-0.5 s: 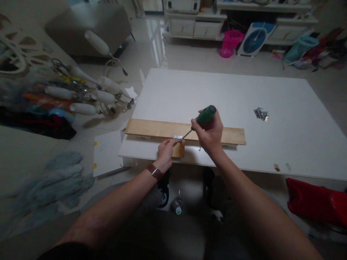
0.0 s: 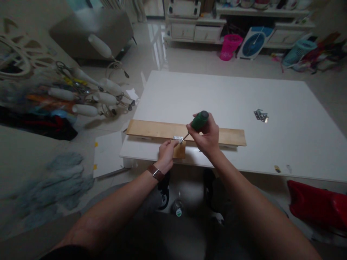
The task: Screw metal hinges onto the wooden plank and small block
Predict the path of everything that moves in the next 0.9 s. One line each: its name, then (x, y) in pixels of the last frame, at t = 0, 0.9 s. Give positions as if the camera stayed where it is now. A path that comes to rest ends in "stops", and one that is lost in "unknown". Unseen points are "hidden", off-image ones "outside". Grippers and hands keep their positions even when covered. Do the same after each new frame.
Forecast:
green-handled screwdriver: (196, 124) (189, 123)

